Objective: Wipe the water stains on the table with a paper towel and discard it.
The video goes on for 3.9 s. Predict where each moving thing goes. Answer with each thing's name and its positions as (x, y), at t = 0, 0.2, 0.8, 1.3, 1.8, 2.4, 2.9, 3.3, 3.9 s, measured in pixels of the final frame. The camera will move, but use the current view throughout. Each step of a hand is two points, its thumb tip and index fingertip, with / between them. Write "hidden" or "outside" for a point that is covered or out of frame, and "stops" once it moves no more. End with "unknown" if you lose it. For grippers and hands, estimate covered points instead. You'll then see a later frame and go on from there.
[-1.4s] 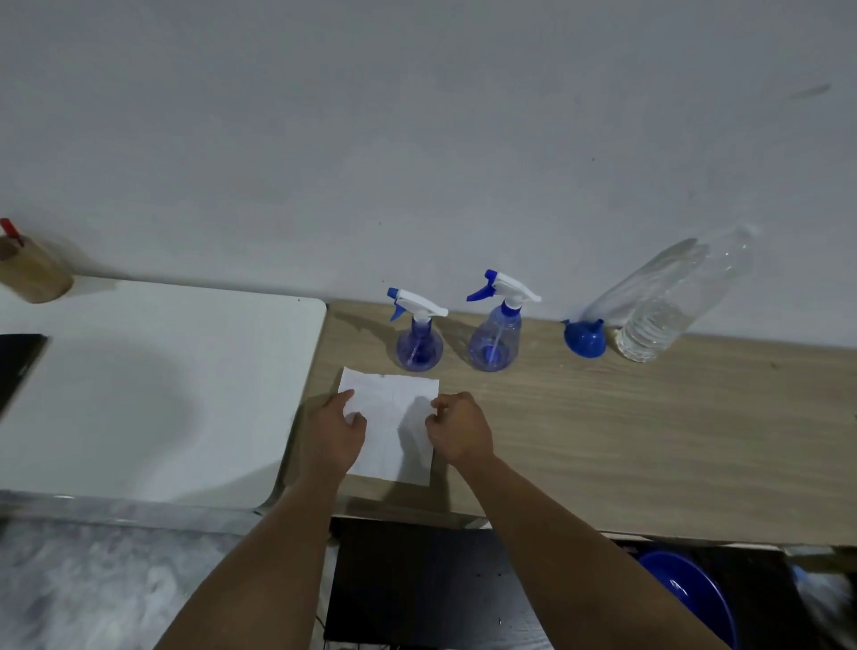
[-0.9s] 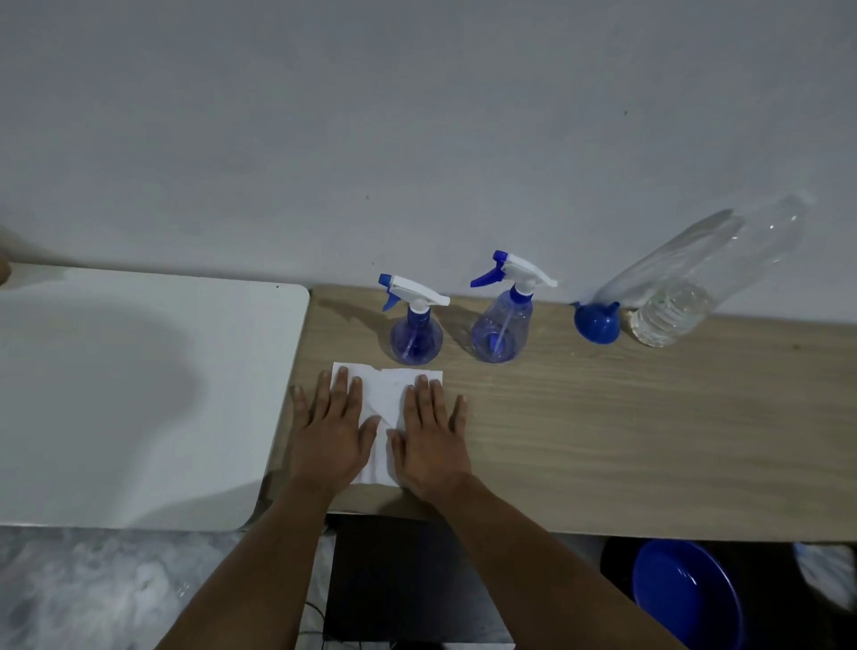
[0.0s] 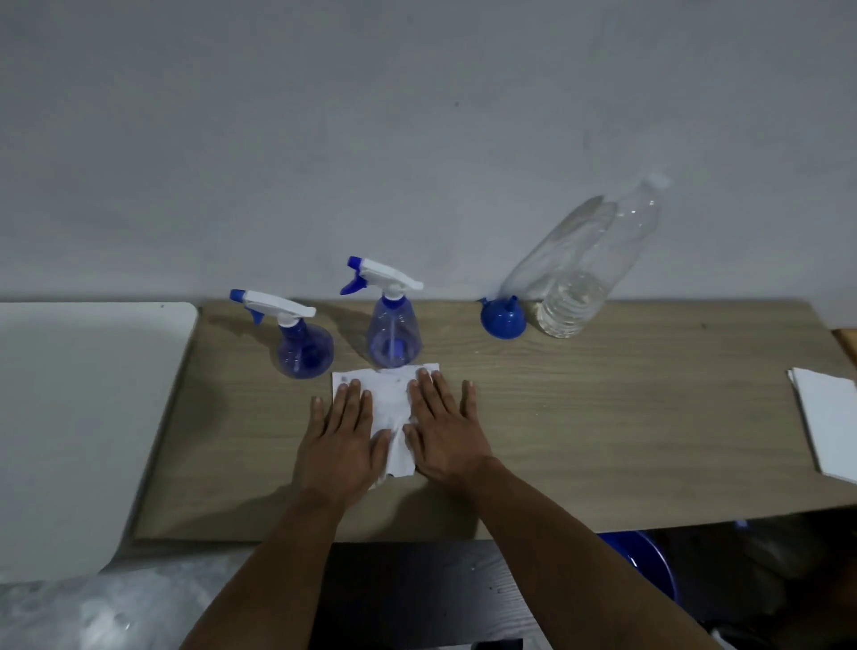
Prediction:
white paper towel: (391, 417) (432, 406) (527, 381) (623, 370) (642, 377) (690, 389) (685, 422) (581, 428) (313, 430)
left hand: (383, 431)/(361, 399) (429, 418)/(403, 389) (531, 397)/(504, 369) (625, 386)/(604, 354) (632, 375)/(612, 348) (678, 397)/(664, 365) (674, 436)/(662, 396) (566, 438)/(558, 396) (291, 453)/(277, 416)
right hand: (408, 424)/(416, 380) (448, 413)/(451, 371) (550, 392)/(547, 353) (643, 379)/(644, 345) (670, 371)/(663, 343) (713, 400)/(716, 372) (714, 446)/(708, 417) (597, 439)/(618, 414) (323, 436)/(349, 399)

